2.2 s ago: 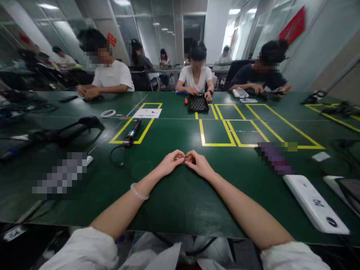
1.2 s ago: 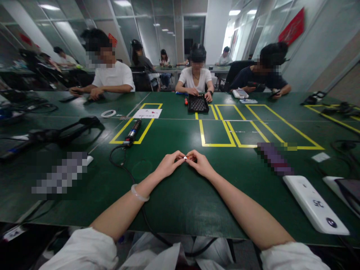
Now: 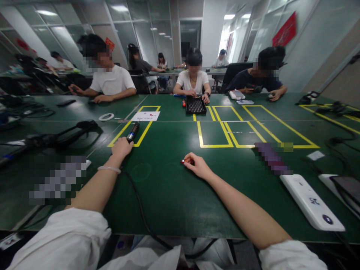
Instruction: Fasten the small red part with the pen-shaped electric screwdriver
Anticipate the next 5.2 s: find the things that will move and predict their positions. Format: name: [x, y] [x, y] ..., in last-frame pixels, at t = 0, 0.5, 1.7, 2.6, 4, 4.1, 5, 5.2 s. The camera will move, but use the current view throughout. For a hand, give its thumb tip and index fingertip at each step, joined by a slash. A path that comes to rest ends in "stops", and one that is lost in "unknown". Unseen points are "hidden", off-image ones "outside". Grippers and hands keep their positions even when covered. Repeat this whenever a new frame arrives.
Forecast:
black and blue pen-shaped electric screwdriver: [132, 135] [134, 136] [179, 147] [179, 148] [153, 142] [145, 141] [132, 138] [132, 137]
left hand: [134, 142]/[127, 141] [137, 144]/[130, 142] [182, 165]/[178, 153] [181, 165]/[178, 153] [152, 155]/[149, 145] [145, 152]/[141, 144] [135, 148]/[128, 143] [133, 148]/[128, 145]

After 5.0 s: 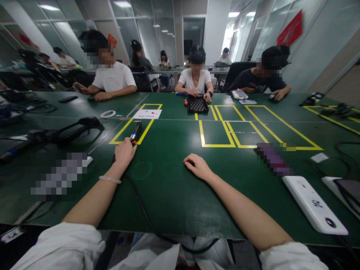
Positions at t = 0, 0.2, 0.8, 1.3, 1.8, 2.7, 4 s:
left hand: [137, 146]/[130, 141] [134, 146]/[130, 143] [138, 141]/[134, 141] [186, 157]/[191, 151] [186, 161]/[186, 158] [187, 162]/[187, 162] [178, 153]/[178, 152]

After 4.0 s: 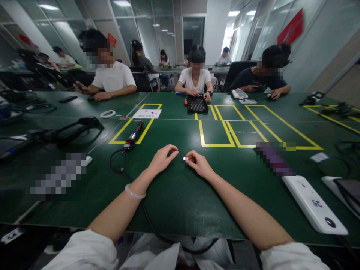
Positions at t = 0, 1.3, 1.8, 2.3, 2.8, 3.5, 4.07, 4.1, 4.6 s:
black and blue pen-shaped electric screwdriver: [134, 135] [169, 142] [184, 148] [185, 149] [185, 148] [152, 138] [135, 135] stops
left hand: [177, 152]/[178, 151] [171, 157]/[166, 149] [182, 165]/[181, 154] [184, 166]/[182, 152] [184, 163]/[184, 150] [152, 149]/[149, 139] [135, 146]/[131, 139] [135, 146]/[131, 139] [132, 144]/[130, 144]

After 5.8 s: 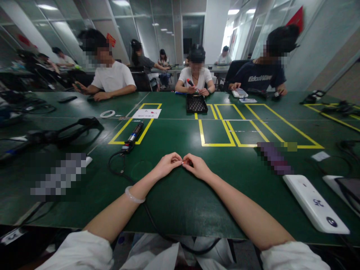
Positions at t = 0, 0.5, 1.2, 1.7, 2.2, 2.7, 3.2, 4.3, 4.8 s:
black and blue pen-shaped electric screwdriver: [133, 136] [133, 136] [133, 136] [133, 136] [133, 136] [134, 135] [146, 140] [181, 147] [180, 146]
left hand: [183, 163]/[182, 162] [183, 162]/[183, 162] [183, 163]/[184, 161] [183, 163]/[183, 160] [163, 149]/[165, 142] [136, 144]/[132, 137] [150, 152]/[146, 143] [183, 167]/[180, 150] [176, 161]/[175, 148]

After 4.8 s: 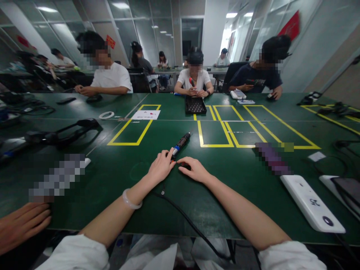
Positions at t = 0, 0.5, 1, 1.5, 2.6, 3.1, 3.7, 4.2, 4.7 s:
black and blue pen-shaped electric screwdriver: [178, 147] [149, 141] [125, 136] stops
left hand: [174, 162]/[174, 149] [147, 152]/[144, 142] [127, 145]/[120, 141] [124, 144]/[118, 144] [120, 143]/[117, 144] [177, 154]/[178, 153] [181, 162]/[180, 161] stops

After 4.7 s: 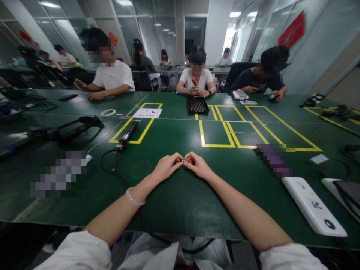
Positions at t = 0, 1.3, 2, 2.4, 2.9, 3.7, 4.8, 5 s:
black and blue pen-shaped electric screwdriver: [127, 134] [134, 136] [181, 148] [183, 147] [184, 148] [178, 144] [135, 133] [136, 133]
left hand: [184, 164]/[183, 162] [139, 146]/[133, 142] [181, 163]/[179, 150] [182, 165]/[182, 151] [183, 165]/[182, 153] [177, 159]/[176, 147] [134, 147]/[131, 140] [133, 144]/[130, 143]

